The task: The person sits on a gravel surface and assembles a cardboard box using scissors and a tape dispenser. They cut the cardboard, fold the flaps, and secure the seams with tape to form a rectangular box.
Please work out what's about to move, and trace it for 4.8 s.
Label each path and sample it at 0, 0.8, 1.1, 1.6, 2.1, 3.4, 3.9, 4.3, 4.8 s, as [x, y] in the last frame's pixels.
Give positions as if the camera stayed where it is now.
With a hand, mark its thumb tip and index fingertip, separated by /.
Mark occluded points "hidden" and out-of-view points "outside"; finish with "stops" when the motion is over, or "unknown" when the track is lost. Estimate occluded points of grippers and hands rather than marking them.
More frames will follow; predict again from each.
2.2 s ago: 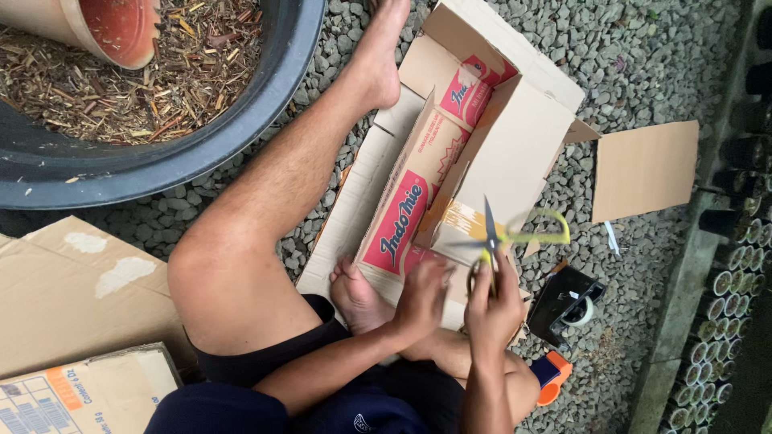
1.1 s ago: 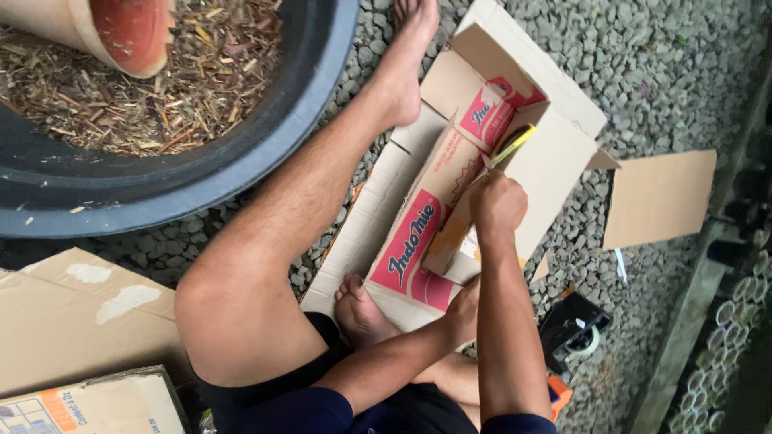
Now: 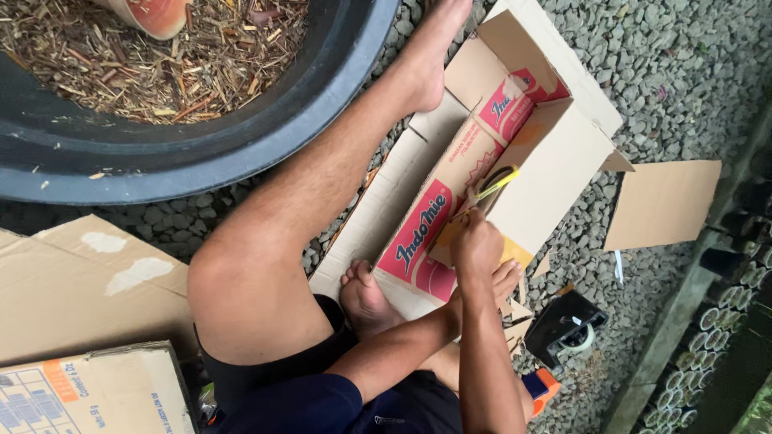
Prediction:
yellow-handled scissors: [482, 193] [459, 202] [467, 215] [456, 233] [449, 242] [443, 276] [546, 334] [518, 324] [518, 324]
Indomie cardboard box with open flaps: [527, 183] [526, 180] [534, 178] [535, 179] [536, 180] [514, 168] [525, 195] [536, 212] [535, 199]
left hand: outside [480, 13]/outside [482, 16]/outside unknown
right hand: [470, 218]/[469, 219] [448, 241]/[498, 243] [458, 254]/[505, 251] [459, 251]/[514, 250] [439, 270]/[443, 265] [431, 312]/[432, 300] [534, 345]/[536, 339] [517, 271]/[558, 270] [504, 246]/[548, 238]

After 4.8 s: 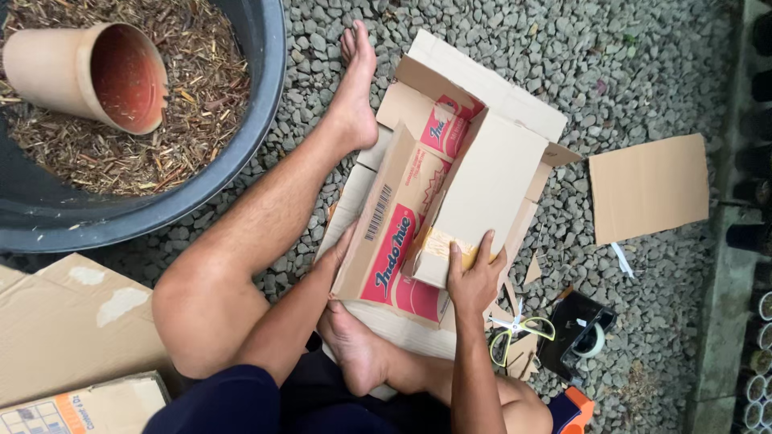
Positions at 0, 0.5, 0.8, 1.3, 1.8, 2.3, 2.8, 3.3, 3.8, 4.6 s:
yellow-handled scissors: [515, 328] [515, 328] [515, 328] [515, 328] [515, 328] [515, 328] [515, 328] [527, 324] [531, 343] [524, 371]
Indomie cardboard box with open flaps: [464, 199] [467, 201] [467, 202] [467, 199] [472, 192] [471, 173] [478, 196] [463, 198] [471, 212] [471, 212]
left hand: [355, 35]/[347, 47] [357, 21]/[347, 35] [359, 16]/[349, 32] [376, 1]/[354, 24] [375, 4]/[351, 30] outside/[351, 22] [375, 29]/[355, 31] [410, 80]/[396, 59] [375, 20]/[353, 38] [502, 394]/[536, 341]
right hand: [453, 246]/[493, 231] [453, 246]/[493, 231] [454, 248]/[494, 232] [456, 236]/[499, 223] [445, 200]/[478, 174] [473, 222]/[505, 201] [503, 224]/[541, 208] [499, 327]/[515, 297] [504, 350]/[527, 343] [532, 374]/[521, 360]

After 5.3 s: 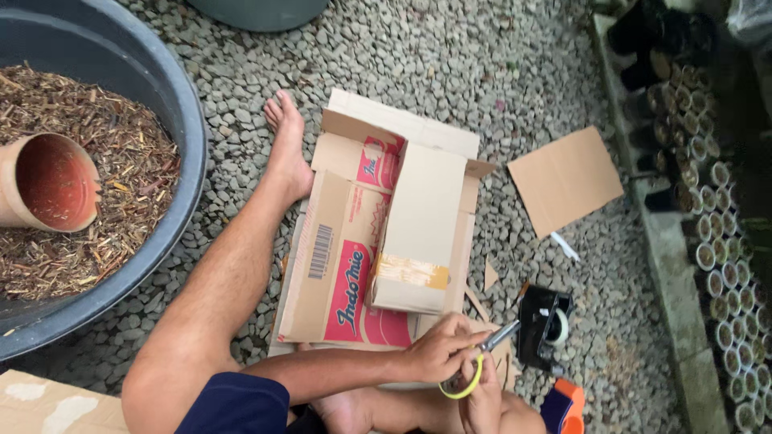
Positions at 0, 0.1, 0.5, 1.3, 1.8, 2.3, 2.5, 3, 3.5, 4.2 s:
yellow-handled scissors: [478, 356] [475, 359] [480, 361] [465, 369] stops
Indomie cardboard box with open flaps: [402, 229] [402, 229] [402, 229] [407, 240] [391, 241] [420, 223] [431, 220] [389, 244] [378, 271] [409, 318]
left hand: [474, 356]/[488, 335] [469, 353]/[485, 335] [403, 267]/[416, 260] [411, 189]/[392, 176] [407, 171]/[392, 180] [431, 160]/[416, 165] [434, 147]/[419, 142] [292, 263]/[309, 251] [305, 343]/[319, 330] [391, 351]/[387, 313]
right hand: [466, 367]/[470, 351] [466, 364]/[471, 351] [480, 367]/[496, 367] [390, 356]/[379, 356] [390, 342]/[383, 342] [426, 303]/[410, 293] [461, 284]/[447, 270] [417, 171]/[429, 168] [398, 291]/[407, 275] [383, 400]/[394, 361]

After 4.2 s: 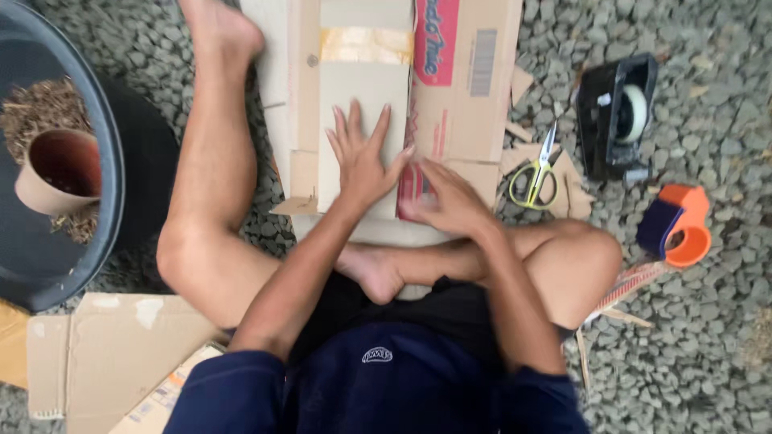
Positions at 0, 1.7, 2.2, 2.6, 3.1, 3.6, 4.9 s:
yellow-handled scissors: [538, 171] [538, 171] [538, 171] [538, 171] [538, 171] [565, 224] [517, 236]
Indomie cardboard box with open flaps: [380, 102] hidden hidden hidden [396, 119] stops
right hand: [413, 204]/[423, 160] [384, 275]/[389, 256] [377, 249]/[383, 237] [402, 295]/[406, 272] [540, 195]/[565, 198] [565, 238]/[579, 228] [527, 249]/[534, 238]

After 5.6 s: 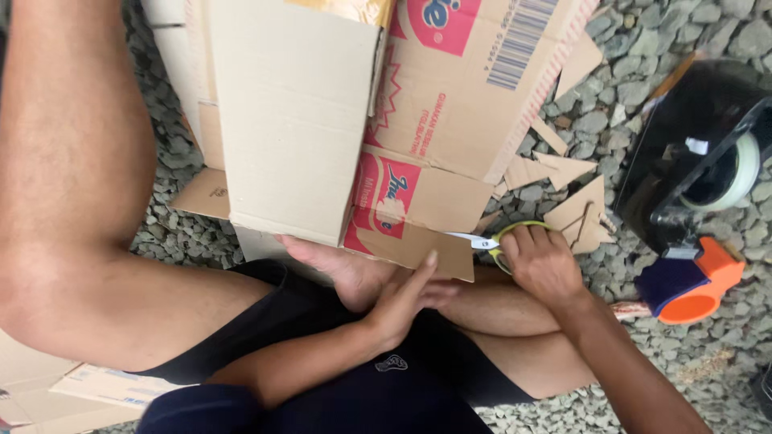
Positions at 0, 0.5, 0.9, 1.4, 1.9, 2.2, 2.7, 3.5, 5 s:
yellow-handled scissors: [495, 244] [505, 230] [505, 229] [503, 232] [500, 234] [469, 235] [461, 237] [502, 249] [478, 250]
Indomie cardboard box with open flaps: [323, 108] [320, 108] [325, 110] [321, 113] [316, 115] [313, 118] [309, 118] [334, 109] [333, 113]
left hand: [430, 262]/[439, 262] [429, 264]/[439, 259] [429, 267]/[439, 256] [421, 262]/[428, 249] [417, 262]/[422, 251] [419, 260]/[421, 245] [417, 261]/[419, 245] [421, 273]/[430, 271] [422, 277]/[429, 268]
right hand: [503, 253]/[517, 240] [527, 235]/[527, 224] [520, 238]/[524, 224] [514, 243]/[519, 225] [514, 239]/[513, 223] [487, 238]/[486, 232] [481, 239]/[484, 241] [480, 261]/[523, 278] [466, 260]/[494, 281]

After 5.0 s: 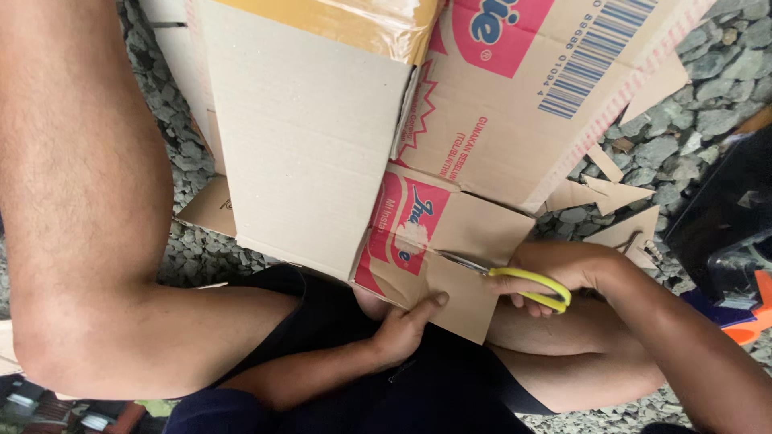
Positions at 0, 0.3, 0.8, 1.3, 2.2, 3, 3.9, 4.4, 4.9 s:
yellow-handled scissors: [501, 275] [503, 285] [481, 276] [463, 267] [439, 260] [591, 248] [626, 255] stops
Indomie cardboard box with open flaps: [345, 139] [342, 140] [351, 147] [354, 146] [353, 149] [367, 130] [383, 148] [383, 153] [391, 181]
left hand: [440, 299]/[448, 288] [445, 303]/[452, 293] [449, 304]/[458, 298] [449, 309]/[456, 300] [446, 307]/[454, 300] [464, 328]/[472, 307] [338, 239]/[244, 177] [343, 238]/[250, 172] [346, 242]/[254, 176]
right hand: [487, 285]/[518, 306] [489, 310]/[531, 320] [472, 294]/[504, 306] [452, 284]/[486, 292] [426, 277]/[460, 270] [570, 279]/[606, 268] [399, 310]/[424, 278] [358, 282]/[415, 242] [409, 297]/[496, 288]

